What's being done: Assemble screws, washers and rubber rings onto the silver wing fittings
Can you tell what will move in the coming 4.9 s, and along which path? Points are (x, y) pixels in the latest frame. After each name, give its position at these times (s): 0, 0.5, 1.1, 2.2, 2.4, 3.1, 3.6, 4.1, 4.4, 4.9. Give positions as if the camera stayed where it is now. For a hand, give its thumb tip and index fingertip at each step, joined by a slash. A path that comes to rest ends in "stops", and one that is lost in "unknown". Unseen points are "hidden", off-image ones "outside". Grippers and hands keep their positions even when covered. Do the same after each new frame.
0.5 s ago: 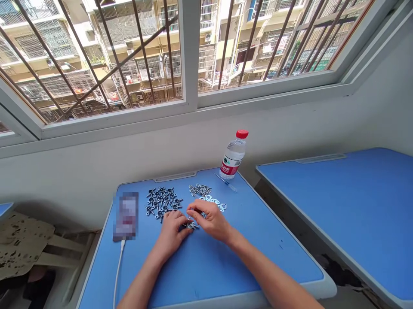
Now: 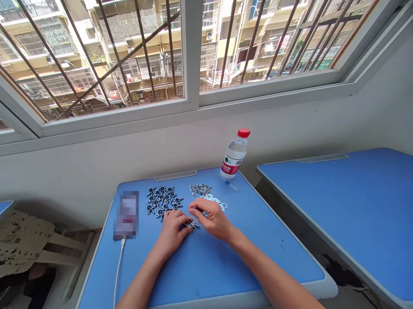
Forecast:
silver wing fitting: (192, 225) (190, 225) hidden (194, 227) (194, 227) (193, 226) (192, 226) (183, 209) (176, 184) (179, 180)
small red-handled screwdriver: (191, 215) hidden hidden hidden hidden (186, 218) (192, 213) (211, 186) stops
left hand: (191, 226)/(194, 224) (191, 226)/(192, 224) (192, 226)/(195, 227) (195, 231)/(192, 231) (195, 231)/(193, 231) (194, 229)/(192, 231) (193, 228)/(194, 227) (184, 211)/(184, 209) (177, 186)/(178, 184) (179, 182)/(180, 179)
right hand: (190, 208)/(191, 217) (184, 213)/(184, 222) (186, 214)/(181, 212) (187, 214)/(180, 219) (187, 214)/(180, 218) (187, 213)/(181, 221) (193, 203)/(187, 202) (217, 178)/(211, 179) (219, 177)/(212, 178) (222, 175)/(213, 177)

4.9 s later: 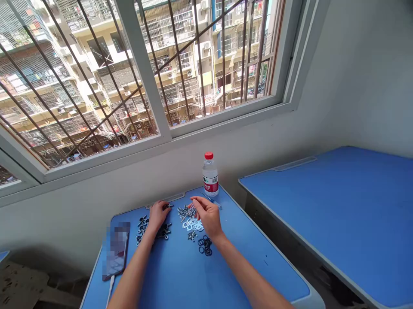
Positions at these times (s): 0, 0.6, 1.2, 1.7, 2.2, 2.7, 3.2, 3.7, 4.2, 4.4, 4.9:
silver wing fitting: hidden hidden (164, 236) (174, 252) (176, 253) (176, 253) (177, 253) (177, 253) (176, 253) (177, 256) (177, 257)
left hand: (169, 208)/(169, 205) (163, 216)/(165, 213) (165, 241)/(165, 234) (173, 257)/(177, 246) (177, 258)/(180, 245) (180, 260)/(179, 248) (180, 257)/(179, 252) (180, 257)/(180, 251) (180, 259)/(179, 252) (180, 262)/(180, 252) (181, 266)/(181, 250)
right hand: (192, 198)/(190, 200) (192, 199)/(190, 200) (190, 201)/(189, 202) (188, 203)/(187, 204) (189, 204)/(187, 205) (196, 202)/(193, 202) (189, 212)/(191, 216) (200, 228)/(199, 232) (198, 224)/(198, 229) (197, 223)/(198, 228) (198, 221)/(197, 225)

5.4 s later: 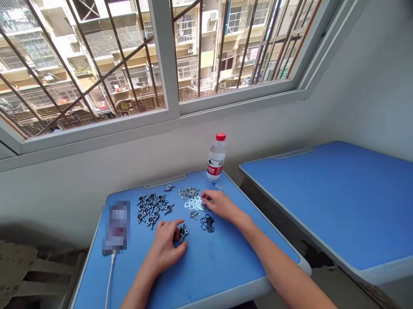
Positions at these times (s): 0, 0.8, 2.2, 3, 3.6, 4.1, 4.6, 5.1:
silver pin with disc base: hidden hidden (200, 188) (184, 231) (182, 231) stops
left hand: (182, 242)/(185, 224) (171, 237)/(185, 226) (175, 238)/(186, 228) (178, 238)/(186, 234) (182, 234)/(183, 233) (182, 233)/(181, 233) (180, 232)/(181, 227) (180, 232)/(181, 229)
right hand: (204, 199)/(202, 202) (206, 198)/(203, 201) (201, 188)/(199, 190) (189, 224)/(185, 230) (190, 225)/(185, 228) (207, 204)/(203, 207) (213, 203)/(209, 205) (212, 204)/(208, 203)

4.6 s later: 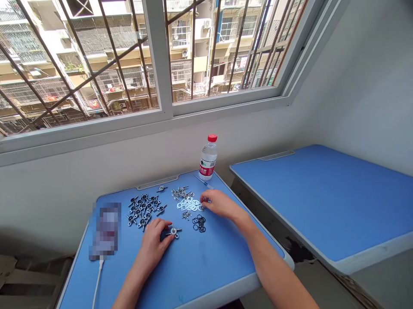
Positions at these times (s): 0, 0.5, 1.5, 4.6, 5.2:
black rubber ring: hidden hidden (200, 219) hidden (176, 216)
right hand: (205, 203)/(201, 206) (204, 204)/(200, 203) (205, 222)/(201, 222) (174, 228)/(174, 235) (181, 216)/(179, 221)

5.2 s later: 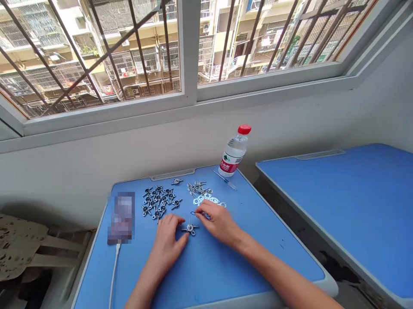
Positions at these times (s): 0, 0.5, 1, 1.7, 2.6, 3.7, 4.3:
black rubber ring: (194, 213) (192, 224) (201, 213) (203, 216) (196, 222) hidden hidden
left hand: (184, 233)/(187, 227) (184, 230)/(187, 226) (189, 231)/(190, 224) (189, 229)/(191, 225) (188, 228)/(189, 225) (179, 220)/(184, 221) (179, 220)/(183, 221)
right hand: (199, 213)/(196, 218) (196, 222)/(192, 227) (204, 211)/(200, 216) (207, 215)/(201, 219) (205, 221)/(194, 223) (214, 206)/(214, 205) (214, 209)/(212, 207)

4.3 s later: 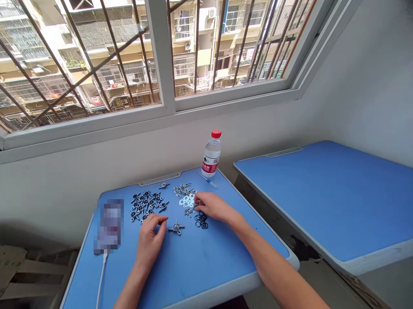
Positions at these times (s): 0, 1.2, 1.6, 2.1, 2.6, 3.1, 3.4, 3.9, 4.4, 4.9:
flat silver oval washer: (193, 207) (172, 219) (173, 221) (176, 223) (178, 214) (177, 225) (178, 228) stops
left hand: (164, 220)/(169, 221) (169, 222)/(171, 229) (171, 229)/(177, 228) (174, 226)/(177, 229) (170, 224)/(169, 213) (173, 232)/(175, 216) (177, 231)/(177, 226) (181, 234)/(176, 231) (178, 233)/(175, 232) (177, 230)/(176, 231)
right hand: (198, 208)/(196, 206) (177, 217)/(178, 222) (174, 226)/(176, 232) (178, 223)/(178, 229) (183, 213)/(183, 219) (185, 221)/(182, 227) (187, 222)/(182, 230) (188, 223)/(182, 225) (187, 231)/(188, 232) (187, 236)/(190, 236)

